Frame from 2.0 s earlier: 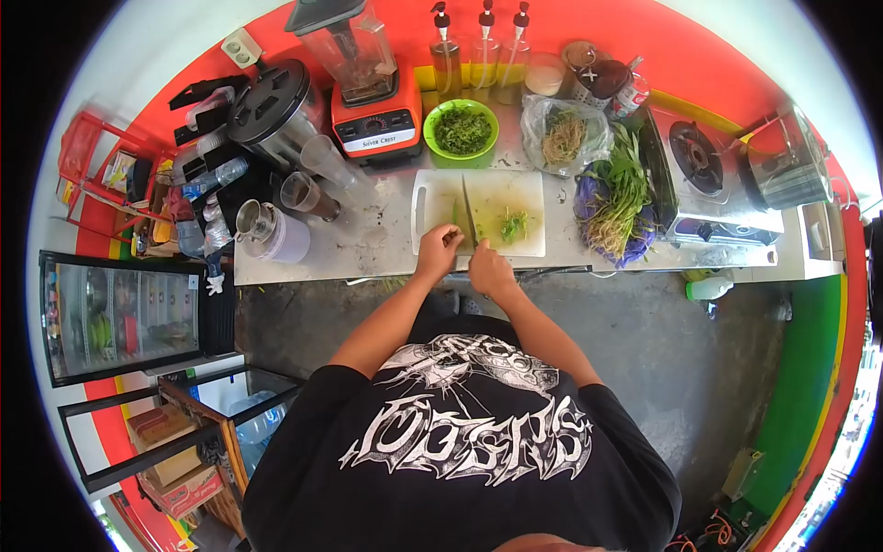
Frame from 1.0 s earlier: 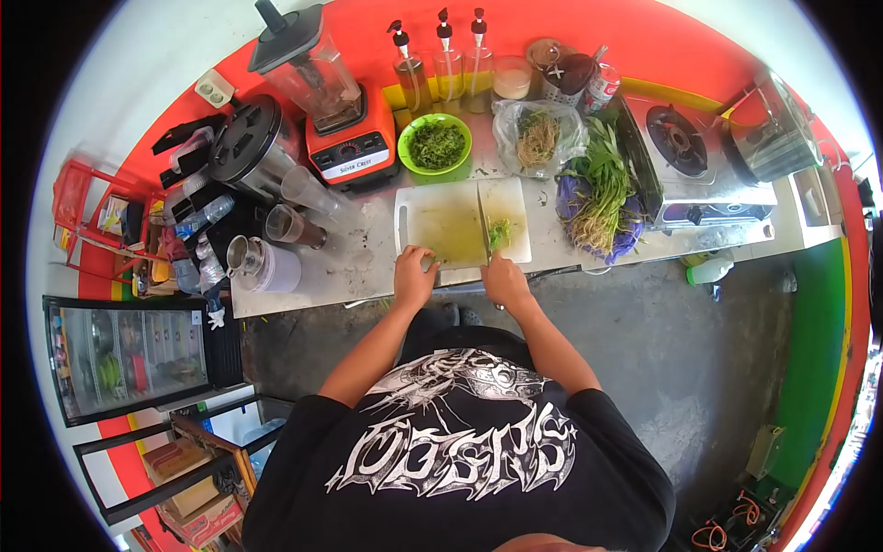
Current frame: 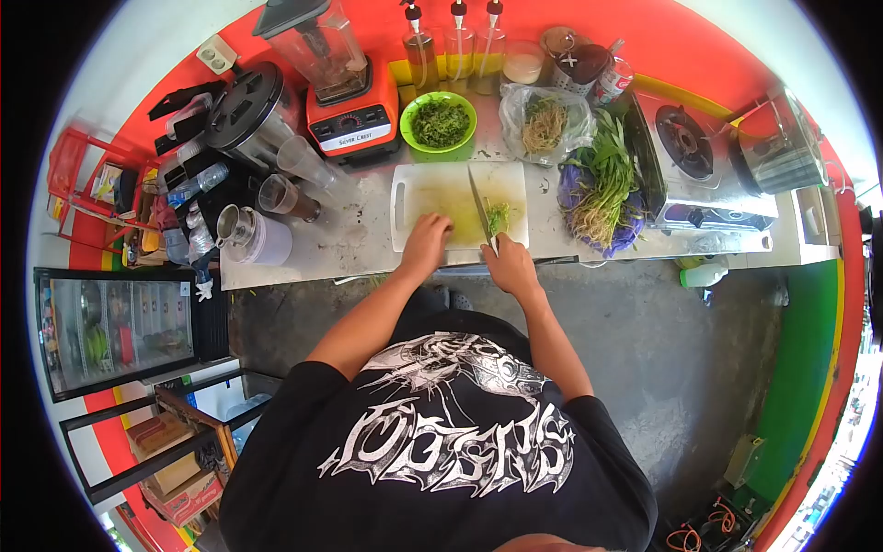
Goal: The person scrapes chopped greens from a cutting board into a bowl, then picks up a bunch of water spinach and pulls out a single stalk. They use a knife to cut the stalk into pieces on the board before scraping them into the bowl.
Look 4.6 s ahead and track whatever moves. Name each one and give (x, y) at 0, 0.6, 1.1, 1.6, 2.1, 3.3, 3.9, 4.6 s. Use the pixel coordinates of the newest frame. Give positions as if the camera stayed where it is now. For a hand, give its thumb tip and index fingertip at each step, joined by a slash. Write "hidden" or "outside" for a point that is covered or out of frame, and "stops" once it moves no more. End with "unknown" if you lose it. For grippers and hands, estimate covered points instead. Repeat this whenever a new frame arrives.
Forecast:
kitchen knife: (484, 218) (472, 224) (473, 232) (467, 225) (467, 222) (457, 222) stops
left hand: (448, 229)/(449, 223) (435, 254)/(445, 230) (429, 254)/(444, 232) unknown
right hand: (485, 244)/(499, 243) (478, 251)/(491, 248) (479, 266)/(493, 262) (472, 258)/(484, 254) (472, 248)/(487, 245) (462, 256)/(476, 248) (468, 257)/(475, 244) (465, 256)/(471, 242)

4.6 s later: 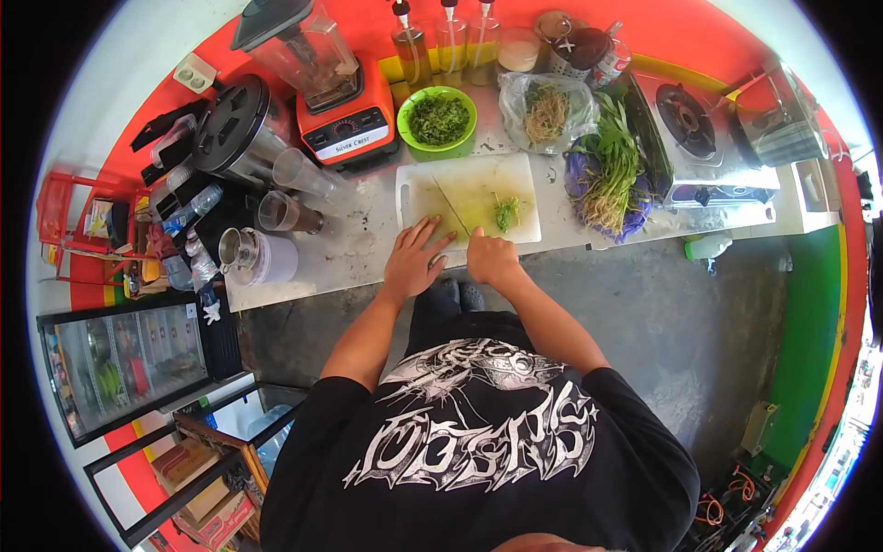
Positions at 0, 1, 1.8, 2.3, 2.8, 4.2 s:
kitchen knife: (461, 222) (455, 223) (453, 224) (448, 214) (449, 215) (492, 209)
right hand: (479, 255)/(483, 240) (471, 255)/(477, 244) (462, 255)/(470, 244) (456, 251)/(468, 240) (458, 253)/(468, 241) (498, 244)/(511, 241)

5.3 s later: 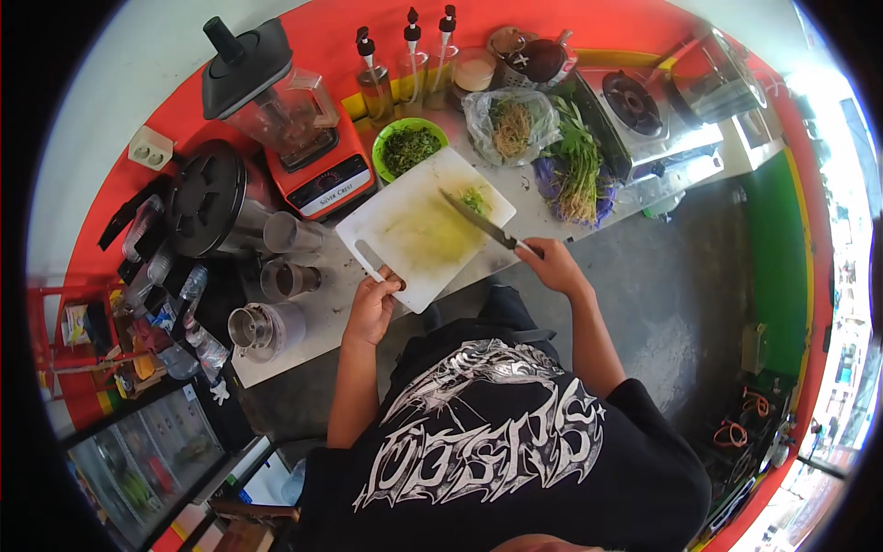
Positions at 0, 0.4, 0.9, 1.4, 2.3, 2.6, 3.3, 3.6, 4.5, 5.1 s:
white plastic cutting board: (426, 228) (431, 213) (434, 221) (453, 224) (457, 227) (452, 234) (458, 236) (454, 229) (466, 232) (475, 194)
kitchen knife: (488, 226) (474, 218) (483, 190) (443, 147) (446, 156) (458, 175) (443, 147) (478, 186) (431, 145) (427, 144)
small pile of chopped greens: (473, 201) (465, 173) (449, 168) hidden hidden hidden hidden hidden hidden hidden
left hand: (397, 281)/(405, 263) (422, 276)/(417, 254) (444, 291)/(433, 277) (470, 289)/(455, 267) (473, 286)/(462, 266) (472, 293)/(461, 275) (473, 306)/(463, 288) (469, 293)/(460, 275) (455, 291)/(451, 277) (473, 238)/(477, 256)
right hand: (518, 249)/(521, 244) (515, 218)/(511, 214) (515, 180)/(501, 173) (471, 143)/(456, 135) (472, 158)/(458, 148) (488, 165)/(472, 155) (471, 151)/(462, 141) (503, 174)/(488, 168) (465, 147)/(460, 154) (439, 136)/(439, 158)

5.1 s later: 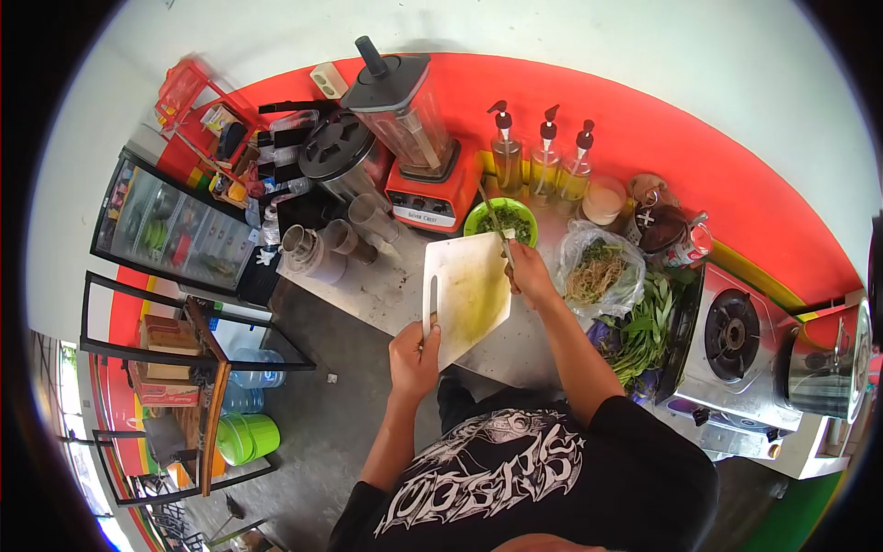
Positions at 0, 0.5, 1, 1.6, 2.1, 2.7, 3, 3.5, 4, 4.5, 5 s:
white plastic cutting board: (465, 297) (474, 290) (472, 289) (472, 291) (467, 294) (463, 293) (458, 292) (440, 299) (450, 291) (463, 314) (467, 324)
kitchen knife: (499, 235) (505, 222) (517, 267) (524, 223) (499, 226) (528, 283) (553, 282) (541, 263) (538, 289) (520, 347) (492, 336)
left hand: (435, 325)/(428, 338) (442, 319)/(443, 312) (435, 316)/(437, 309) (431, 319)/(433, 310) (432, 322)/(434, 310) (426, 323)/(427, 314) (421, 323)/(421, 312) (403, 332)/(403, 320) (402, 303)/(408, 293) (419, 291)/(427, 288) (414, 316)/(423, 307)
right hand: (512, 236)/(502, 253) (521, 246)/(518, 259) (539, 294)/(535, 300) (540, 259)/(541, 257) (512, 255)/(512, 230) (550, 323)/(547, 298) (571, 304)/(571, 282) (567, 276)/(565, 259) (571, 316)/(577, 297) (532, 377)/(545, 365) (485, 370)/(508, 356)

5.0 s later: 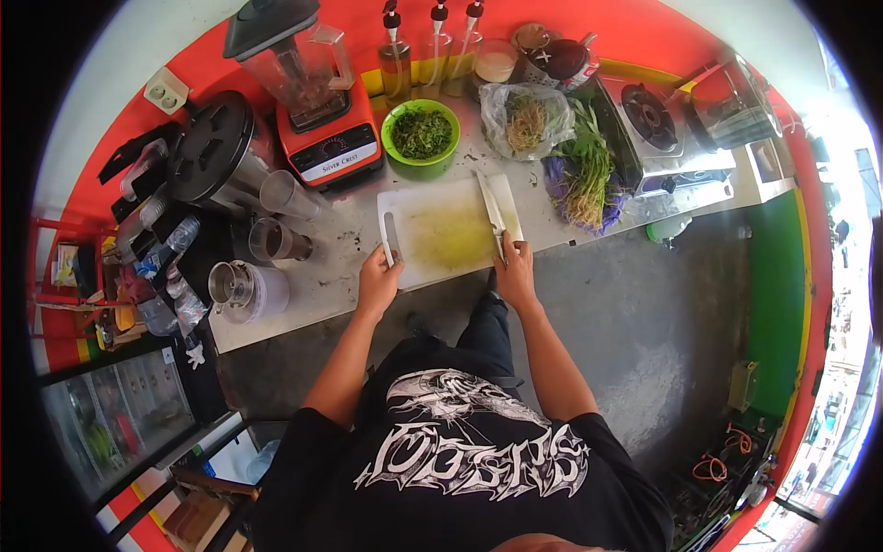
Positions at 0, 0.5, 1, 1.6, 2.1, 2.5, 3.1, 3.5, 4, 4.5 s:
kitchen knife: (494, 214) (492, 211) (492, 193) (522, 197) stops
single water spinach stalk: hidden hidden hidden hidden hidden hidden (608, 170) (607, 172) (607, 161) (631, 163)
left hand: (400, 260)/(400, 247) (409, 265)/(396, 248) (410, 270)/(401, 256) (479, 241)/(473, 232) (580, 199)/(577, 190) (590, 191)/(581, 187) (602, 176)/(597, 175) (596, 183)/(588, 179) (595, 174)/(587, 172) (621, 174)/(613, 170)
right hand: (498, 257)/(508, 229) (494, 249)/(507, 222) (488, 232)/(507, 203) (511, 219)/(505, 195) (601, 168)/(593, 167) (601, 180)/(596, 178) (597, 176)/(604, 146) (612, 170)/(616, 143) (611, 159)/(609, 151) (644, 164)/(644, 138)

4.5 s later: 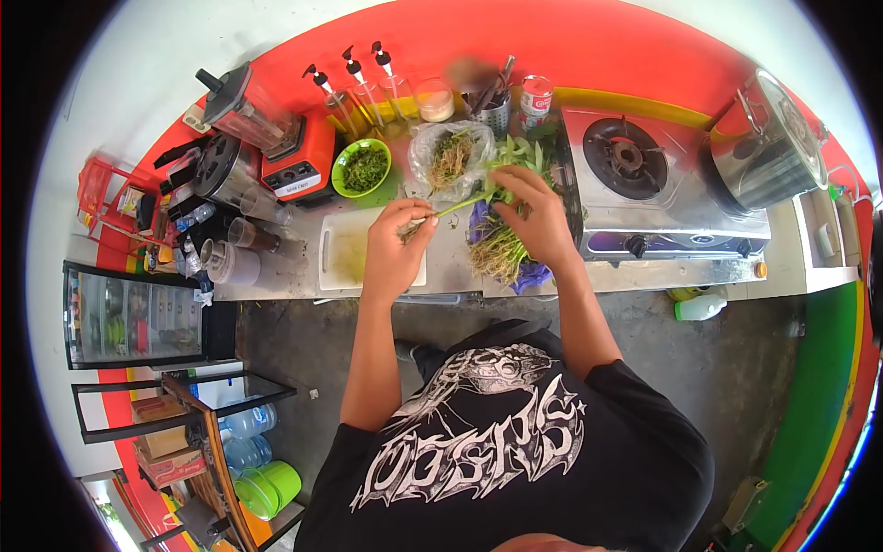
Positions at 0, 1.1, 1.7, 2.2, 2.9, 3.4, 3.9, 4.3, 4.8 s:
kitchen knife: (398, 235) (398, 235) (396, 235) (403, 230) (392, 181) (377, 206) (396, 172) (399, 156) (396, 152)
single water spinach stalk: (462, 204) (345, 250) (294, 322) (302, 300) (334, 260) (356, 251) (388, 198) (384, 178) (349, 195)
left hand: (431, 216)/(428, 211) (350, 253)/(355, 246) (289, 322)/(295, 318) (300, 307)/(303, 296) (328, 265)/(334, 261) (363, 245)/(368, 235) (393, 193)/(400, 185) (400, 167)/(407, 165) (395, 161)/(400, 155)
right hand: (502, 206)/(495, 172) (366, 257)/(361, 248) (377, 270)/(381, 249) (407, 248)/(410, 239) (416, 208)/(408, 208) (410, 225)/(399, 212) (418, 190)/(418, 175) (414, 173)/(415, 171) (404, 167)/(406, 177)

